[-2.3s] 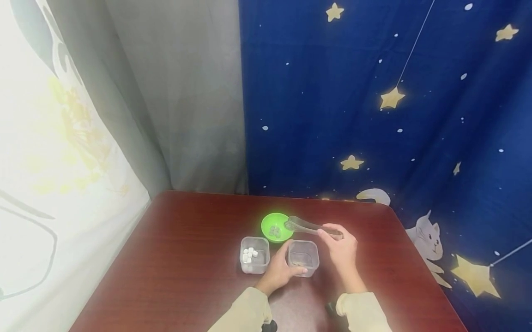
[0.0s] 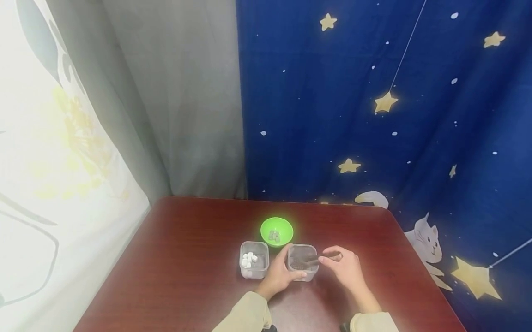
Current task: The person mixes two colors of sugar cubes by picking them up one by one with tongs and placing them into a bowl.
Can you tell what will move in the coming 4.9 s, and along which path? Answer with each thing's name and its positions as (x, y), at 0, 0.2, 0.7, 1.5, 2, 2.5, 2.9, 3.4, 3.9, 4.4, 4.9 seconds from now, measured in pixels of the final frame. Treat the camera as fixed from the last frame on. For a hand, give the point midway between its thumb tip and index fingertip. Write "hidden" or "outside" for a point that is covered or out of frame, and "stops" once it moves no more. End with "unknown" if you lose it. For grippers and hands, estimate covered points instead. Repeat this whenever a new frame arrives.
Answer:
translucent gray tongs: (317, 259) (318, 258) (318, 258) (318, 260) (319, 260) (323, 256) (319, 258) (318, 259) (317, 261) (319, 255) (322, 246)
right hand: (317, 257) (318, 256) (319, 256) (319, 257) (322, 256) (327, 252) (322, 255) (319, 258) (316, 259) (321, 255) (325, 246)

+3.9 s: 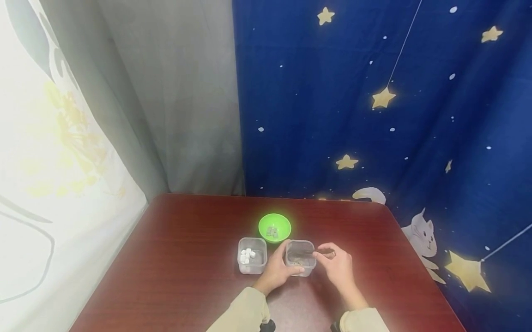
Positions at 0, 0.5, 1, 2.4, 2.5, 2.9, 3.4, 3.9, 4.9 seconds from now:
translucent gray tongs: (313, 255) (315, 249) (318, 240) (309, 231) (310, 233) (318, 240) (319, 249) (319, 255) (316, 254)
right hand: (312, 252) (317, 248) (320, 239) (313, 231) (314, 234) (320, 240) (322, 247) (322, 250) (320, 251)

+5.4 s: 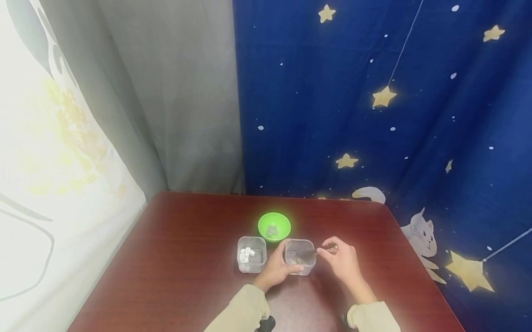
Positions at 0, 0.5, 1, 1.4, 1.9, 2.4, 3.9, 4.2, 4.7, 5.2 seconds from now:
translucent gray tongs: (313, 252) (316, 247) (317, 241) (314, 235) (309, 231) (306, 227) (317, 250) (315, 254) (314, 255) (318, 251)
right hand: (317, 250) (319, 246) (321, 240) (318, 235) (313, 230) (311, 227) (321, 248) (318, 251) (317, 253) (323, 248)

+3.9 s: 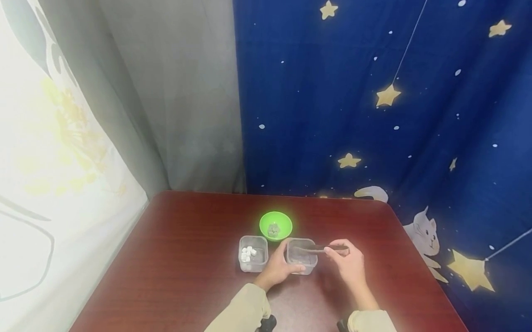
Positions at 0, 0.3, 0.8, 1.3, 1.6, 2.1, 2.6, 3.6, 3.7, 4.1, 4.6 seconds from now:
translucent gray tongs: (319, 250) (318, 254) (317, 255) (321, 251) (322, 244) (318, 235) (316, 227) (313, 220) (313, 220) (314, 226) (321, 234)
right hand: (324, 248) (321, 251) (319, 253) (325, 248) (326, 243) (323, 234) (322, 228) (319, 220) (320, 220) (321, 226) (326, 235)

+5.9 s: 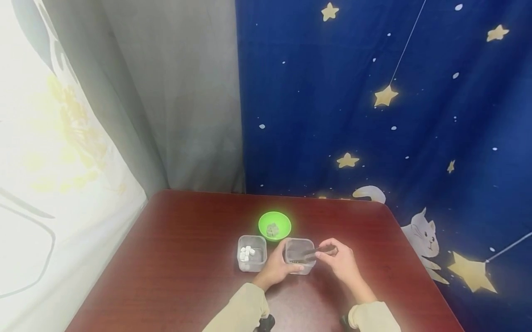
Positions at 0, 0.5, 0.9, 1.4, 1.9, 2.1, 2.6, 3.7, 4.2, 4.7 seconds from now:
translucent gray tongs: (314, 254) (313, 252) (317, 250) (318, 244) (320, 238) (320, 234) (316, 227) (312, 216) (315, 223) (319, 235)
right hand: (314, 252) (313, 252) (317, 248) (321, 242) (325, 236) (325, 234) (322, 226) (319, 216) (321, 223) (323, 235)

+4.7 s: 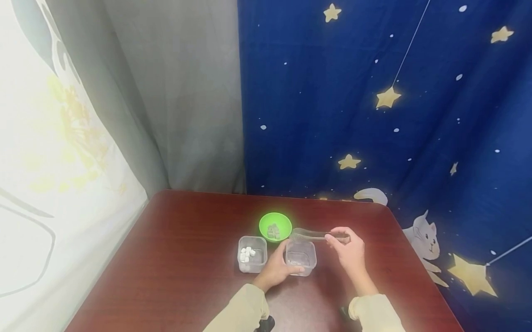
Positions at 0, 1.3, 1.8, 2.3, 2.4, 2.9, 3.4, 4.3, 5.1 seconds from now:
translucent gray tongs: (320, 235) (318, 252) (317, 254) (320, 250) (321, 250) (324, 242) (322, 236) (317, 219) (313, 209)
right hand: (324, 235) (319, 251) (319, 252) (321, 247) (322, 246) (327, 240) (328, 234) (323, 218) (320, 208)

